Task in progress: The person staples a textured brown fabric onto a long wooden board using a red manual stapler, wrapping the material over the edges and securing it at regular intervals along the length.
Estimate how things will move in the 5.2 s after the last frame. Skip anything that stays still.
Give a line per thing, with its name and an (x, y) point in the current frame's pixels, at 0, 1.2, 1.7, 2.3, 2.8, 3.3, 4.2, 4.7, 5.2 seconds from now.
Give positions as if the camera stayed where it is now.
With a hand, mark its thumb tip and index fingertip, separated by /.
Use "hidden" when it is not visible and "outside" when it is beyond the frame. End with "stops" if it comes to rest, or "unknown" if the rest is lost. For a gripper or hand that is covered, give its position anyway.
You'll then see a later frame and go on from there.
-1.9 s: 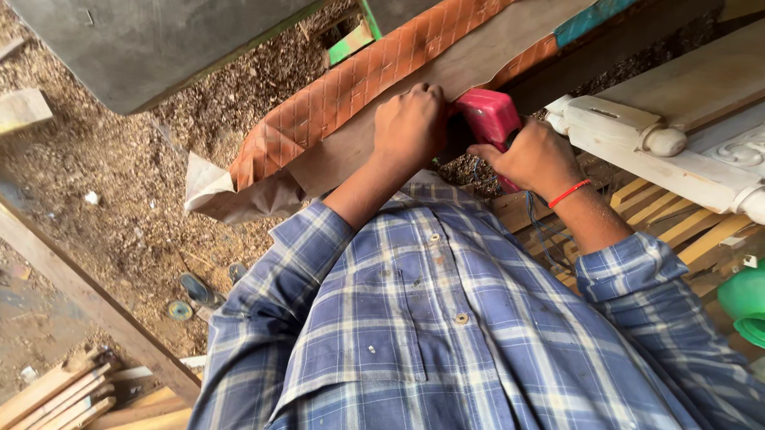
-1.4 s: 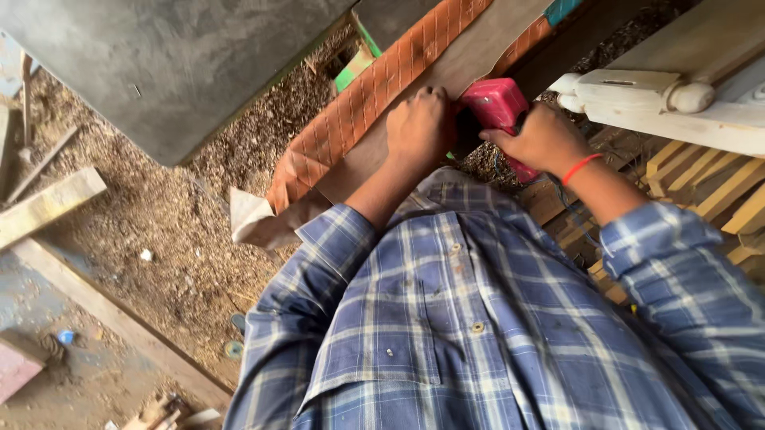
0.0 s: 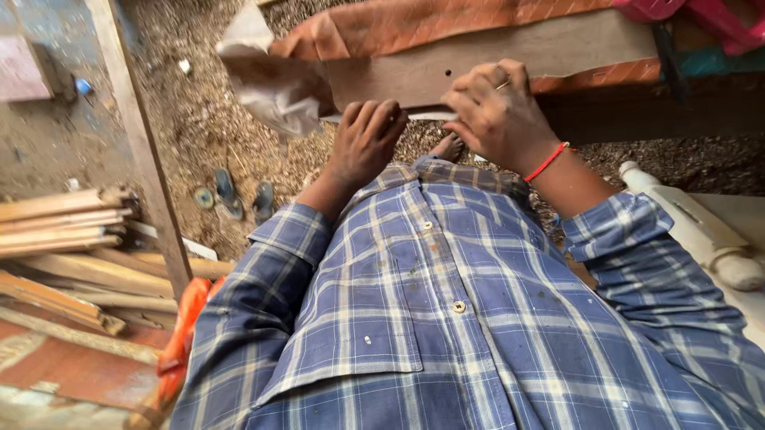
brown quilted fabric: (424, 29) (419, 22) (430, 16) (437, 17) (457, 18) (467, 16) (469, 13) (479, 9) outside
left hand: (398, 131)/(404, 111) (432, 120)/(436, 95) (449, 101)/(444, 92) (471, 97)/(473, 87) (492, 99)/(485, 96) (523, 109)/(510, 87) (540, 92)/(528, 77) (542, 85)/(531, 75) (560, 82)/(543, 73)
right hand: (451, 126)/(452, 101) (468, 94)/(467, 98) (476, 96)/(484, 88) (491, 96)/(510, 85) (533, 99)/(548, 89) (541, 93)/(562, 88) (552, 86)/(564, 83) unknown

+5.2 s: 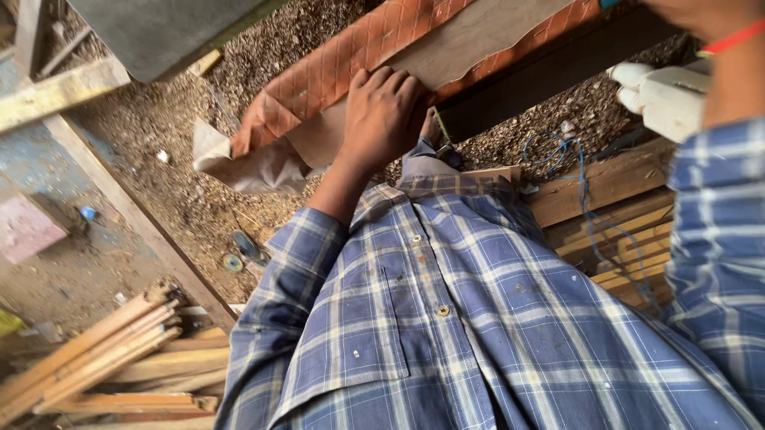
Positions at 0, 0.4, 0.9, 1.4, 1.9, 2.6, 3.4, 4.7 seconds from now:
red manual stapler: hidden (536, 104) (505, 60) (503, 48) (508, 63) outside outside outside
brown quilted fabric: (347, 60) (362, 42) (348, 26) (349, 22) (359, 20) (344, 40) (302, 78) (304, 74)
left hand: (433, 99)/(415, 98) (455, 72)/(439, 73) (456, 35)/(441, 33) (451, 29)/(442, 27) (460, 33)/(445, 31) (392, 126)/(390, 110) (321, 167)/(322, 155) (362, 133)/(355, 126)
right hand: (637, 19)/(647, 8) (538, 135)/(538, 127) (502, 88)/(535, 86) (482, 84)/(540, 76) (499, 94)/(536, 101) outside (375, 135)/(358, 116) (392, 115)/(387, 101)

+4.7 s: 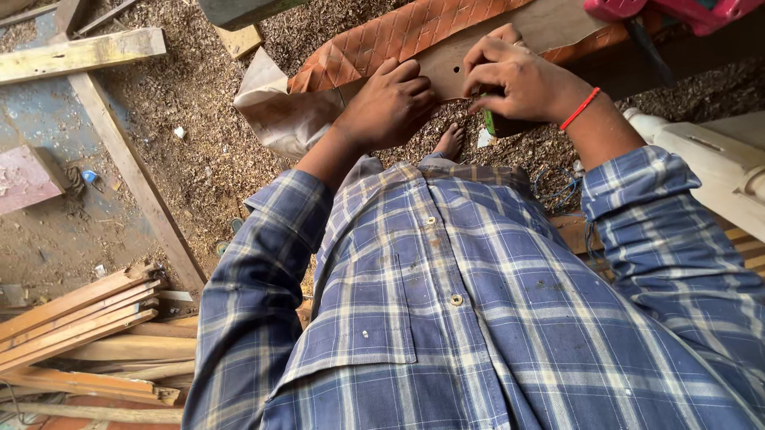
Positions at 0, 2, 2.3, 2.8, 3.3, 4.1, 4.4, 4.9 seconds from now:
red manual stapler: (672, 10) hidden (546, 131) (521, 116) (523, 108) (517, 119) (513, 168) (519, 157)
brown quilted fabric: (400, 36) (433, 17) (431, 18) (424, 21) (418, 22) (417, 29) (420, 30) (431, 41)
left hand: (437, 114)/(431, 105) (462, 97)/(455, 92) (466, 91)/(455, 90) (467, 91)/(460, 88) (470, 88)/(463, 85) (471, 92)/(461, 90) (467, 106)/(459, 90) (411, 141)/(414, 128)

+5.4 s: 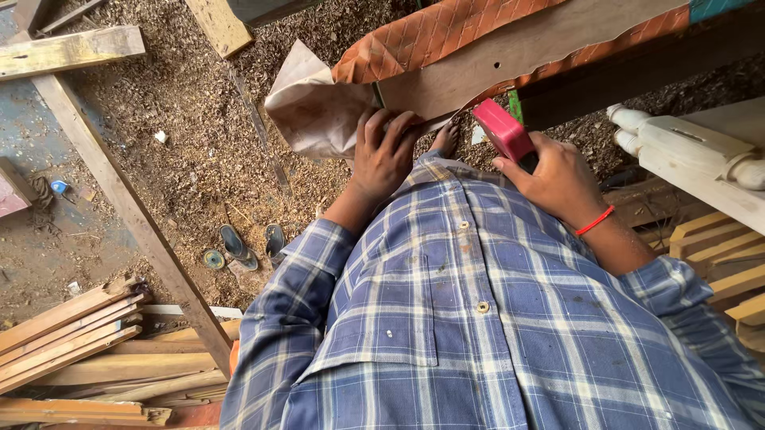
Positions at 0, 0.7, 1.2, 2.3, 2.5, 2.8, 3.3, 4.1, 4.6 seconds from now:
red manual stapler: (506, 133) (478, 29) outside (383, 90) (386, 79) (388, 55) outside outside outside
brown quilted fabric: (436, 36) outside (415, 39) (375, 47) (376, 35) (381, 20) (384, 34) stops
left hand: (411, 137)/(421, 121) (402, 138)/(399, 115) (379, 161)/(376, 140) (355, 142)/(352, 133) (356, 133)/(355, 114) (360, 134)/(363, 115) (364, 134)/(367, 119) (379, 132)/(365, 117) (389, 121)/(374, 114)
right hand: (497, 162)/(518, 148) (470, 77)/(484, 21) (443, 4)/outside (402, 97)/(398, 90) (412, 94)/(404, 84) (417, 79)/(413, 37) (474, 35)/outside (405, 108)/(407, 103) (407, 107)/(406, 104)

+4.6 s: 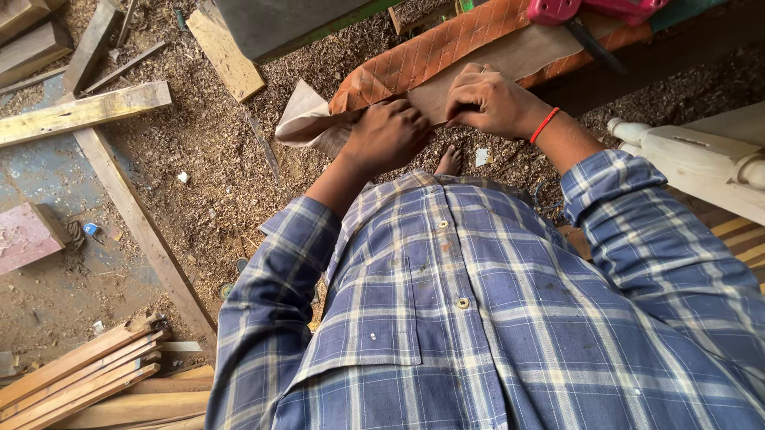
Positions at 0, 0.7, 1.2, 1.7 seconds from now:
red manual stapler: (593, 7) hidden hidden (657, 5)
brown quilted fabric: (424, 55) (451, 38) (463, 30) (470, 24)
left hand: (434, 136)/(417, 130) (454, 115)/(442, 115) (464, 108)/(454, 108) (469, 103)/(455, 105)
right hand: (454, 121)/(453, 118) (481, 101)/(493, 77) unknown

